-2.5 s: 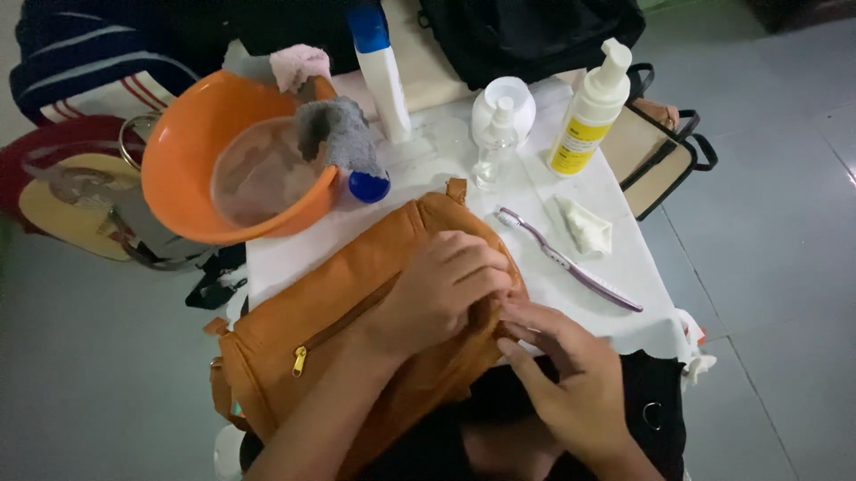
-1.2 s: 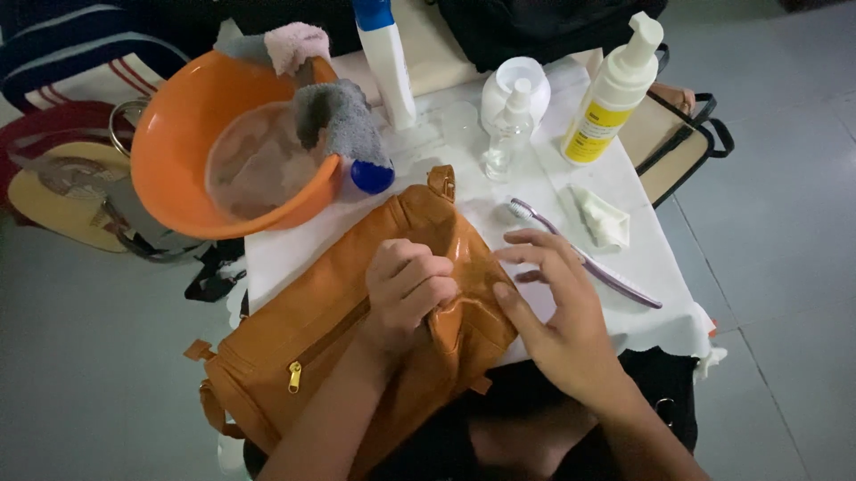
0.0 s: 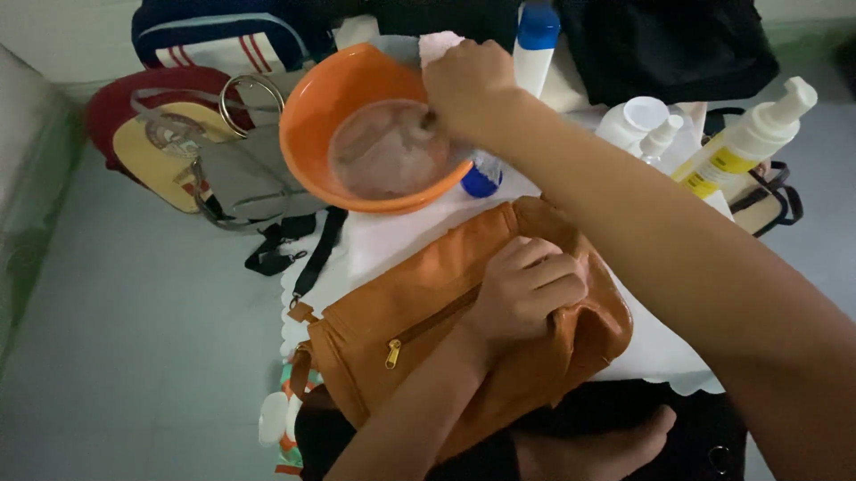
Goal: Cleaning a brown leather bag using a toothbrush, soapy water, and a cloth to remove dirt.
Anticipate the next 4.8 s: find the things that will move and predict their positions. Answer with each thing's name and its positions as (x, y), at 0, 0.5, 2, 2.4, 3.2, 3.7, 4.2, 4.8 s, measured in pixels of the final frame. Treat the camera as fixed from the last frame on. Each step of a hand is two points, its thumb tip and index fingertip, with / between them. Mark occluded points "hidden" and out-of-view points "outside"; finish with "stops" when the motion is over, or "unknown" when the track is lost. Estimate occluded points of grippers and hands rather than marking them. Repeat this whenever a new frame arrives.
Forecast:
brown leather bag: (461, 321) (473, 322) (485, 312) (495, 312) (505, 312) (505, 311) (503, 314) (489, 313)
grey cloth: (439, 123) (542, 87) (599, 313) (587, 301) (602, 293) (595, 287) (623, 327) (680, 333)
left hand: (580, 279)/(573, 296) (590, 285)/(583, 298) (586, 298)/(569, 313) (593, 290)/(568, 319) (604, 300)/(570, 316) (603, 295)/(570, 313) (603, 304)/(571, 314) (586, 304)/(565, 314)
right hand: (441, 116)/(452, 96) outside/(579, 0) (589, 312)/(585, 307) (582, 299)/(589, 292) (585, 295)/(591, 297) (580, 287)/(588, 292) (596, 340)/(593, 312) (610, 343)/(599, 338)

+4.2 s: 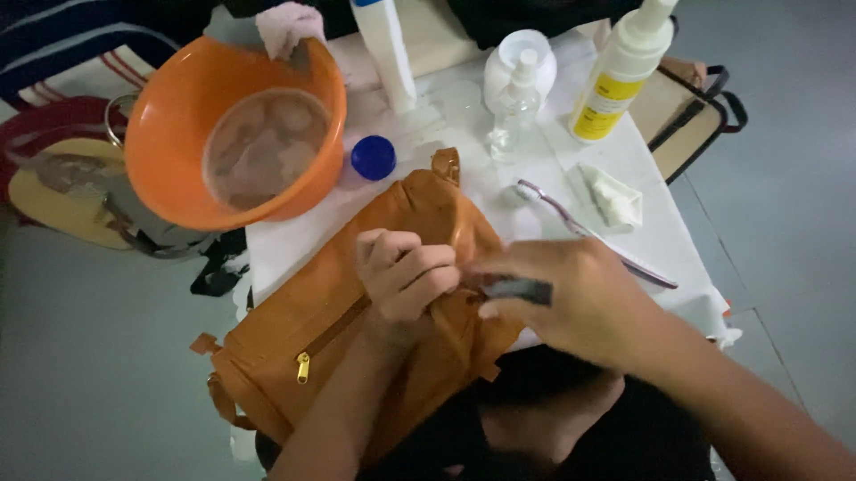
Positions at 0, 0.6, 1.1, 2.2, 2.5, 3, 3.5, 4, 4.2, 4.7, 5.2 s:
grey cloth: (515, 289) (574, 282) (570, 286) (503, 277) (502, 271) (503, 275) (513, 269) (515, 265) (512, 268) (552, 238) (567, 269)
left hand: (463, 276)/(456, 288) (470, 274)/(452, 288) (471, 298)/(477, 298) (483, 306)/(447, 308) (479, 279)/(449, 306) (482, 311)/(459, 302) (491, 315)/(458, 299) (462, 283)/(461, 303) (474, 289)/(458, 303) (478, 294)/(455, 306) (474, 288)/(461, 301)
right hand: (488, 309)/(482, 279) (508, 308)/(495, 306) (511, 302)/(501, 298) (491, 296)/(484, 287) (500, 274)/(500, 283) (494, 270)/(500, 284) (498, 262)/(499, 279) (497, 271)/(499, 282) (488, 271)/(494, 284) (516, 232)/(514, 244) (525, 278)/(531, 268)

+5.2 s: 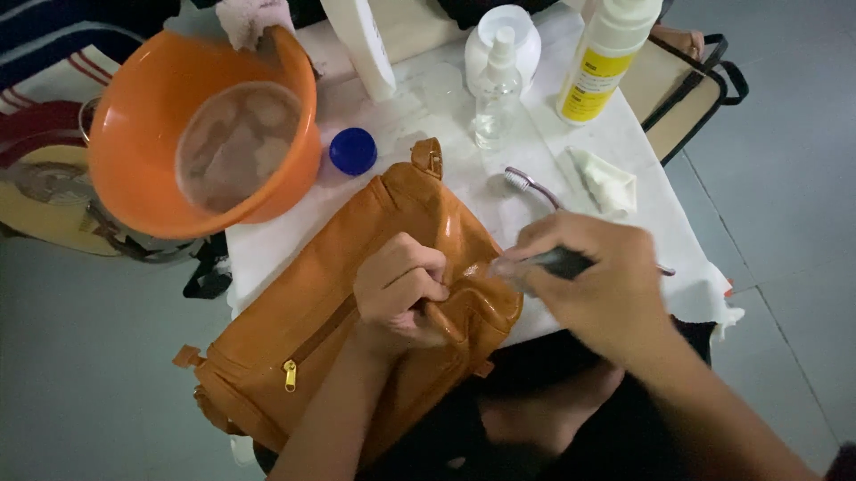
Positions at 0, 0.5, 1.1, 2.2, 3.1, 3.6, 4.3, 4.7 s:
grey cloth: (551, 263) (500, 262) (498, 254) (507, 246) (560, 271) (483, 266) stops
left hand: (456, 286)/(441, 301) (457, 287)/(429, 304) (466, 293)/(447, 288) (460, 282)/(453, 298) (461, 295)/(439, 300) (450, 279)/(430, 294) (447, 274)/(418, 292) (445, 263)/(423, 284)
right hand: (508, 273)/(513, 264) (476, 280)/(468, 272) (480, 256)/(471, 265) (480, 256)/(482, 269) (510, 283)/(511, 274) (456, 299)/(452, 290) (465, 286)/(460, 270) (462, 280)/(462, 274)

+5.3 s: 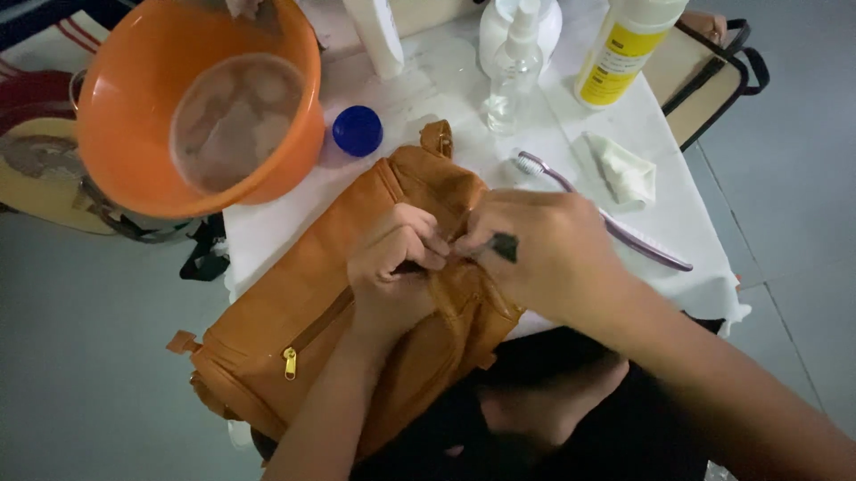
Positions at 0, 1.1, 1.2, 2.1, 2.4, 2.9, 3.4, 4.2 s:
grey cloth: (502, 246) (500, 238) (507, 232) (525, 234) (497, 253) (514, 284) (537, 278) (539, 291)
left hand: (450, 255)/(429, 271) (451, 257)/(419, 275) (448, 258)/(418, 275) (454, 258)/(421, 276) (461, 258)/(430, 281) (449, 264)/(438, 286) (452, 253)/(437, 273) (437, 277)/(437, 294)
right hand: (487, 260)/(473, 255) (480, 255)/(468, 256) (482, 251)/(477, 252) (498, 251)/(485, 242) (478, 273)/(463, 261) (483, 295)/(470, 284) (494, 306)/(467, 293) (493, 285)/(489, 269)

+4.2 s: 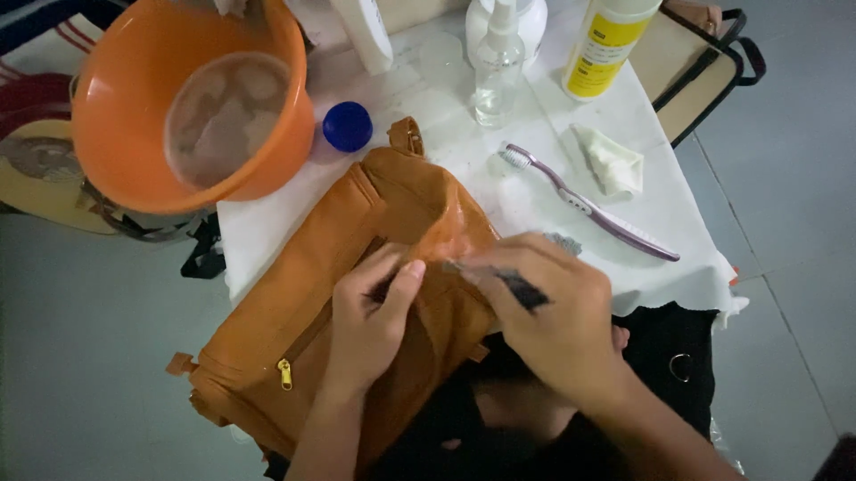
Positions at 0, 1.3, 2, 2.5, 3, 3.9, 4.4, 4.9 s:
grey cloth: (519, 283) (481, 254) (465, 272) (455, 262) (461, 255) (467, 254) (514, 228) (507, 252)
left hand: (418, 271)/(419, 288) (425, 282)/(437, 275) (424, 283)/(438, 281) (428, 281)/(437, 273) (427, 280)/(438, 264) (428, 281)/(438, 271) (421, 285)/(426, 284) (423, 287)/(435, 268)
right hand: (473, 278)/(469, 262) (456, 255)/(458, 245) (482, 281)/(458, 280) (447, 278)/(446, 261) (451, 264)/(450, 253) (454, 262)/(454, 248) (493, 233)/(509, 227) (491, 260)/(496, 245)

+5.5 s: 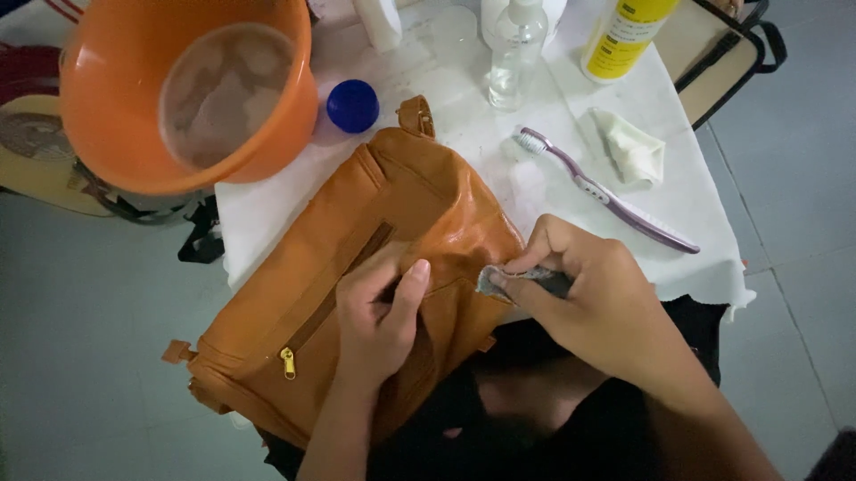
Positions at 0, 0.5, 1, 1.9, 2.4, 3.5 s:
grey cloth: (524, 281) (529, 287) (528, 288) (519, 299) (525, 296) (485, 278)
left hand: (423, 270)/(423, 289) (412, 267)/(423, 279) (414, 268)/(420, 284) (384, 268)/(402, 282) (426, 278)/(428, 287) (449, 285)/(451, 254)
right hand: (500, 286)/(523, 288) (504, 289)/(520, 289) (504, 291)/(520, 292) (497, 306)/(509, 296) (500, 299)/(514, 294) (458, 281)/(487, 285)

